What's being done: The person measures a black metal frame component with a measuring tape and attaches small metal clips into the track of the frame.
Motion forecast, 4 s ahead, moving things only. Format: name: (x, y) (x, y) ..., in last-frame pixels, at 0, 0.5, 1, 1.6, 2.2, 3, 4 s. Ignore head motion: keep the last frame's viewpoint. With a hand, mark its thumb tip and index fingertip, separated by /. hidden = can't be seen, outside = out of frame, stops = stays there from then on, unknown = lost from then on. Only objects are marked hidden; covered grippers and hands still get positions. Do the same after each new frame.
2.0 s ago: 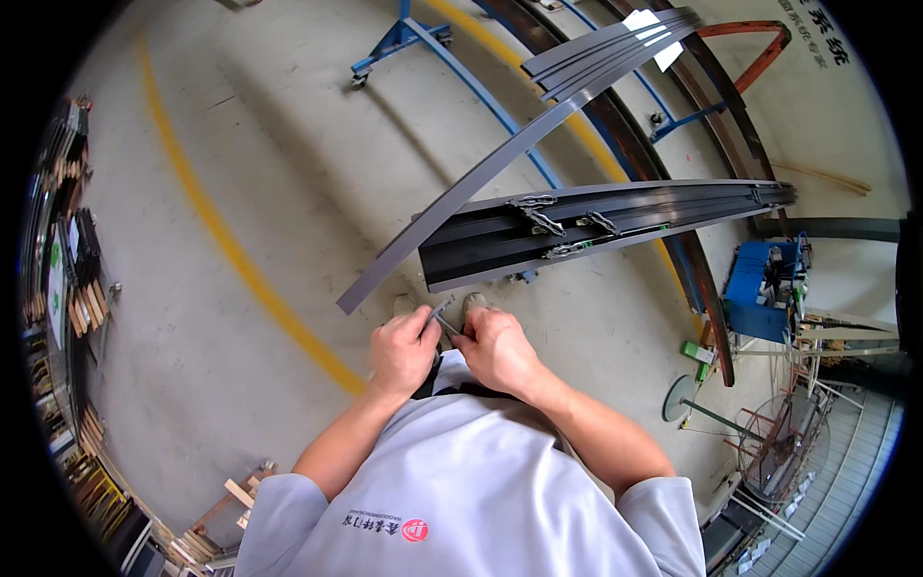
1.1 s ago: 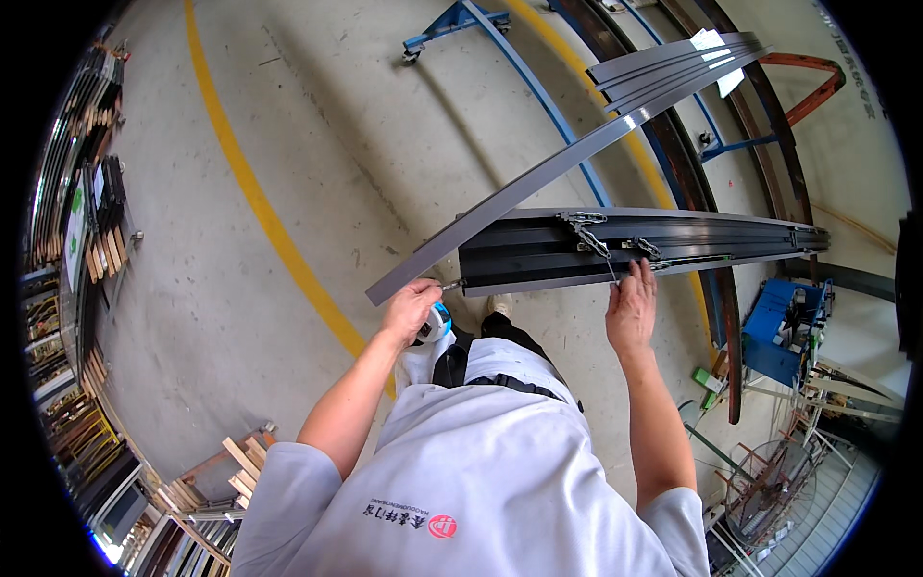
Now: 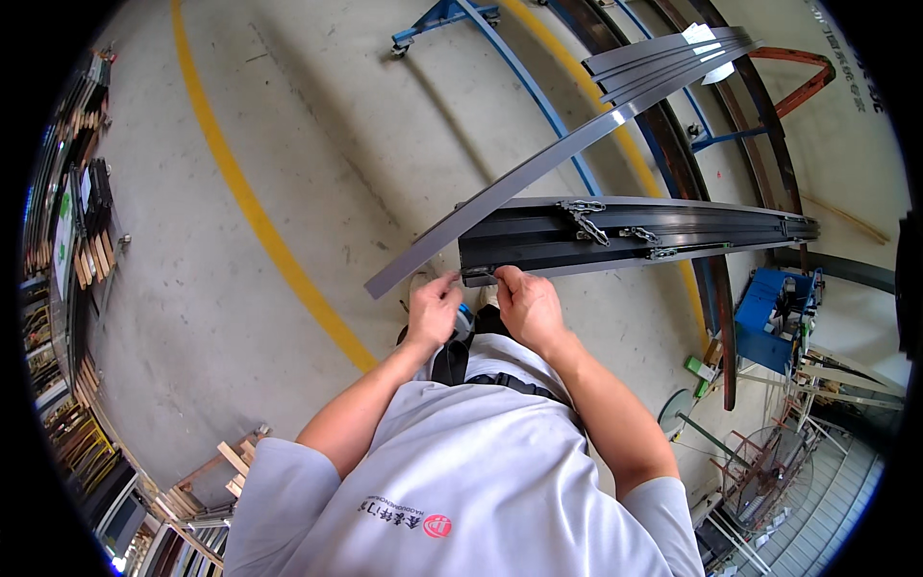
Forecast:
blue and silver tape measure: (460, 319) (451, 326) (475, 325) (580, 347) (611, 272) (649, 237) (658, 249)
small metal stopper clip: (482, 277) (540, 265) (558, 263) (579, 260) stops
thin metal hex key: hidden hidden (594, 210) (698, 203) (606, 233) (650, 216) (660, 223)
metal roller fitting: (590, 228) (590, 228) (574, 229) (677, 229) (739, 232) stops
metal roller fitting: (640, 234) (640, 234) (646, 238) (706, 234) (748, 233) stops
left hand: (456, 288)/(457, 274) (449, 293)/(453, 289) (468, 290)/(474, 287) (570, 316)/(567, 308) (586, 269)/(578, 265) (445, 255)/(435, 248) (482, 266)/(472, 254)
right hand: (502, 284)/(502, 278) (554, 269)/(558, 272) (599, 240)/(599, 233) (689, 233)/(691, 227) (615, 287)/(606, 253) (640, 240)/(648, 235) (652, 248)/(658, 239)

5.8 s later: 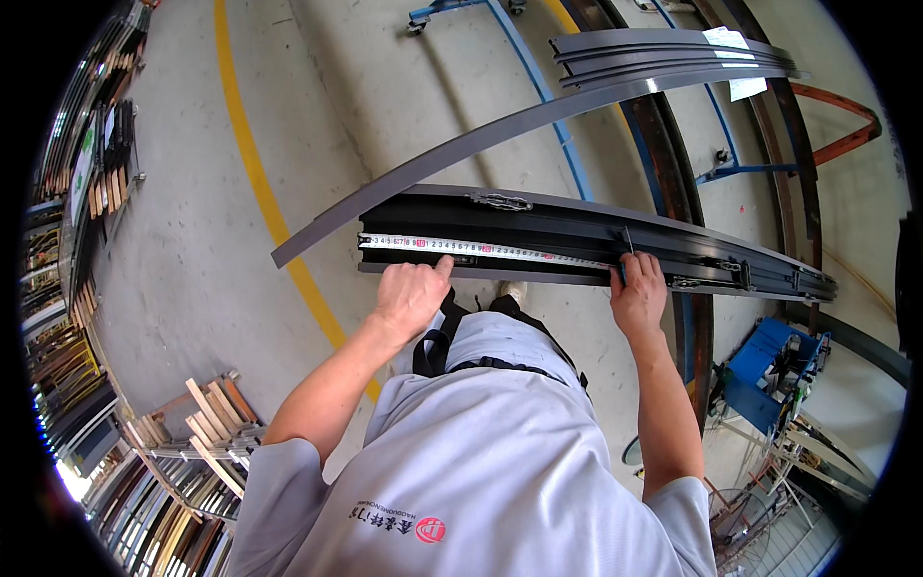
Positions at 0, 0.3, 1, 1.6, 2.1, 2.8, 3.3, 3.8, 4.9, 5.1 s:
thin metal hex key: (629, 241) (629, 241) (630, 241) (628, 241) (627, 218) (481, 266) (476, 262) hidden (455, 267) (454, 268)
left hand: (443, 283)/(441, 265) (443, 282)/(441, 265) (442, 283)/(441, 265) (443, 281)/(440, 267) (444, 280)/(441, 261) (445, 277)/(447, 260) (449, 273)/(447, 266) (451, 274)/(442, 282) stops
right hand: (617, 272)/(625, 259) (618, 272)/(625, 259) (618, 272)/(626, 259) (618, 272)/(626, 259) (598, 257)/(619, 236) (498, 279)/(491, 267) (492, 273)/(484, 261) (471, 277)/(460, 264) (458, 266)/(463, 268) (466, 248)/(460, 263)

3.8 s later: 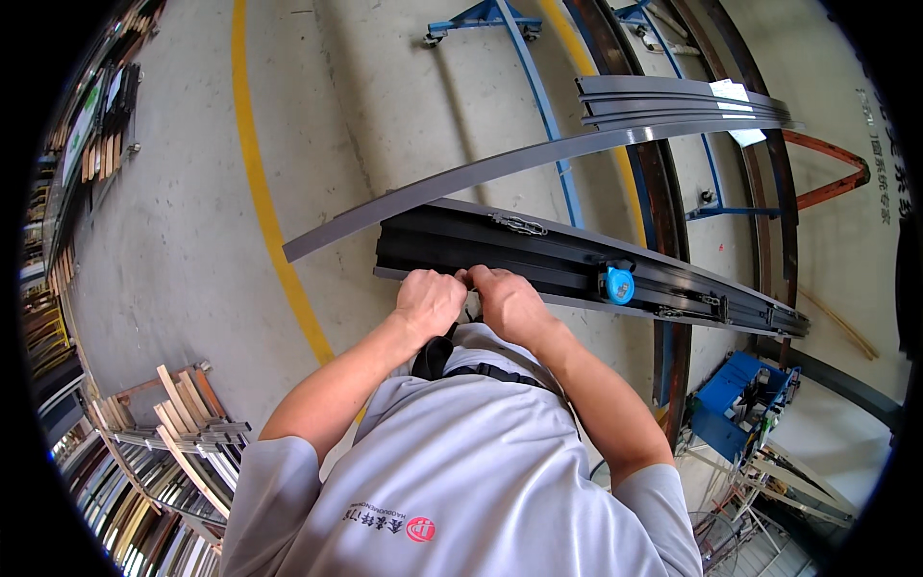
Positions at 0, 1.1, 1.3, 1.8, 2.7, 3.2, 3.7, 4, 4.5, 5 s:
left hand: (457, 288)/(447, 295) (450, 293)/(442, 297) (449, 292)/(442, 294) (450, 291)/(440, 295) (450, 293)/(446, 289) (455, 291)/(452, 284) (403, 282)/(396, 262) (387, 282)/(375, 265) stops
right hand: (480, 292)/(471, 279) (470, 281)/(474, 283) (479, 264)/(471, 278) (465, 276)/(472, 281) (475, 263)/(474, 277) (490, 284)/(477, 282) (488, 290)/(498, 292) (486, 290)/(492, 286) (479, 291)/(493, 288) (481, 282)/(479, 276)

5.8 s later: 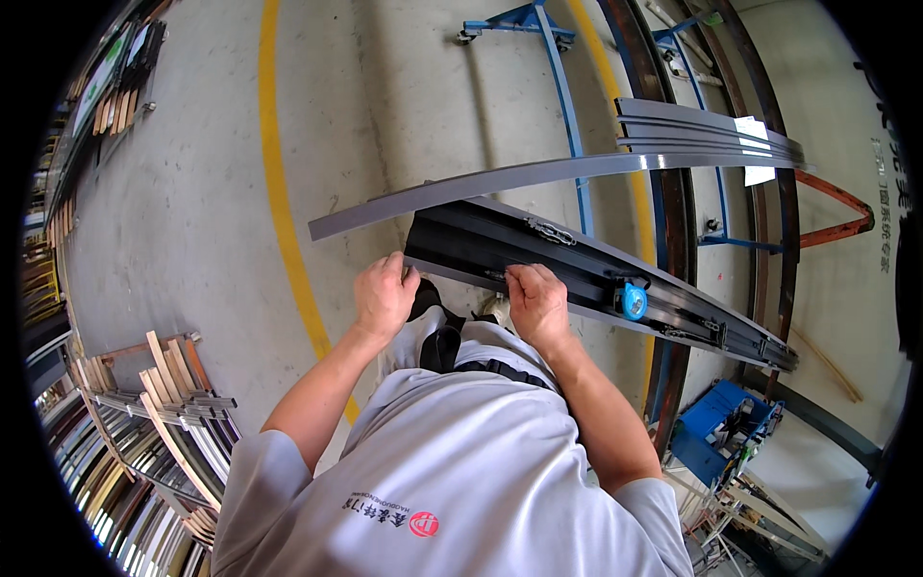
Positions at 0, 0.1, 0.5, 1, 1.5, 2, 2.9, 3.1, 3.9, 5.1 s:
thin metal hex key: hidden hidden hidden hidden (472, 282) hidden hidden hidden hidden (514, 286)
left hand: (411, 271)/(401, 256) (410, 271)/(401, 254) (405, 268)/(393, 252) (393, 260)/(387, 249) (391, 258)/(385, 252) (393, 259)/(385, 258) (388, 262)/(383, 256) (389, 262)/(384, 259) (402, 269)/(396, 255) (487, 281)/(492, 277)
right hand: (511, 279)/(509, 274) (509, 287)/(503, 280) (488, 289)/(490, 288) (485, 286)/(477, 281) (479, 281)/(473, 278) (479, 272)/(476, 278) (461, 278)/(476, 274) (465, 274)/(478, 274) (496, 289)/(511, 290) (523, 289)/(525, 293)

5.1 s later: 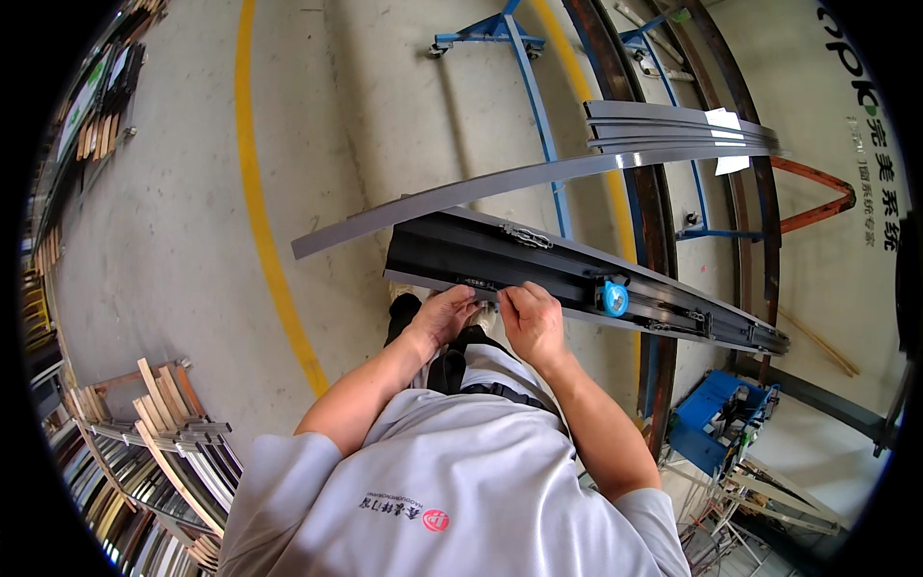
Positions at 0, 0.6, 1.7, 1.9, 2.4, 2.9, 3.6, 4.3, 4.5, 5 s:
thin metal hex key: (495, 291) (491, 291) hidden hidden hidden hidden (572, 327) hidden hidden hidden
left hand: (469, 290)/(473, 285) (466, 288)/(465, 286) (411, 277)/(412, 273) (409, 275)/(412, 273) (391, 287)/(389, 279) (382, 291)/(383, 273) (379, 295)/(378, 274) (376, 293)/(380, 274) (371, 291)/(374, 273) (382, 279)/(385, 259)
right hand: (504, 294)/(506, 298) (501, 292)/(503, 295) (488, 289)/(490, 303) (489, 289)/(491, 301) (490, 307)/(496, 304) (479, 284)/(488, 290) (577, 321)/(562, 329) (582, 309)/(571, 322) (581, 304)/(564, 320) (617, 326)/(636, 313)

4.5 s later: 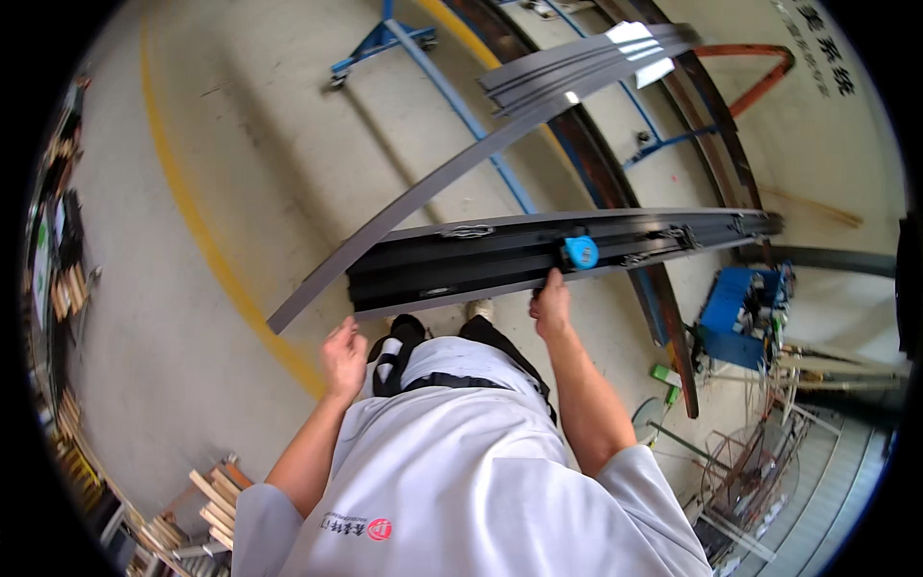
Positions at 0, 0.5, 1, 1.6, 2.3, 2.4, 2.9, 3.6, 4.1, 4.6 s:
blue and silver tape measure: (580, 252) (580, 252) (586, 268) (642, 348) (635, 444) (636, 454) (686, 449) (705, 430) (734, 388) (747, 350)
left hand: (355, 334)/(352, 317) (359, 321)/(355, 302) (440, 247)/(436, 223) (593, 263)/(592, 244) (670, 237)/(678, 219) (667, 225)/(667, 211) (674, 320)/(678, 310) (672, 395)/(665, 396) (675, 396)/(668, 396) (723, 342)/(718, 341)
right hand: (555, 267)/(544, 288) (595, 276)/(609, 257) (579, 285)/(577, 263) (645, 347)/(630, 342) (638, 444)/(630, 441) (640, 453)/(633, 450) (688, 451)/(681, 442) (709, 424)/(703, 423) (738, 381)/(733, 382) (749, 341)/(744, 342)

